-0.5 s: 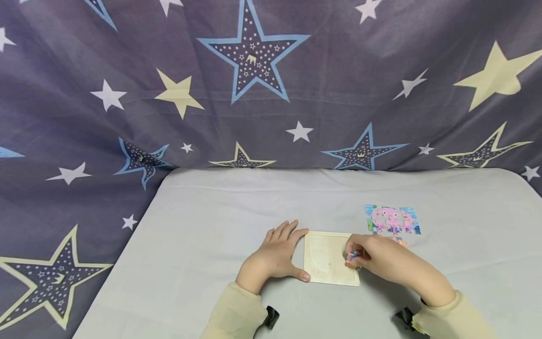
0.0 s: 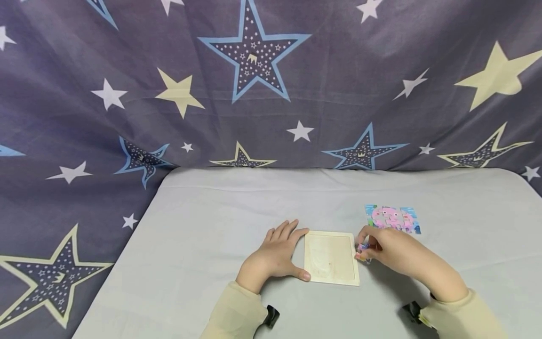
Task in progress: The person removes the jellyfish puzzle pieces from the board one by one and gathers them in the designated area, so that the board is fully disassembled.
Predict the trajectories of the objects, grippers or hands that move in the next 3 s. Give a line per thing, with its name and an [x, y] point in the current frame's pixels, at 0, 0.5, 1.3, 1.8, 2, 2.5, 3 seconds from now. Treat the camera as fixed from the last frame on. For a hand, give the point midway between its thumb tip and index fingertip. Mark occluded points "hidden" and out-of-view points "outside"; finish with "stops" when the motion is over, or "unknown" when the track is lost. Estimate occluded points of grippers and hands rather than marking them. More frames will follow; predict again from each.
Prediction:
blue and orange corner puzzle piece: [362, 252] [374, 247] [404, 238] [416, 242] [418, 242] [418, 243] hidden
right hand: [354, 250] [366, 244] [393, 236] [406, 240] stops

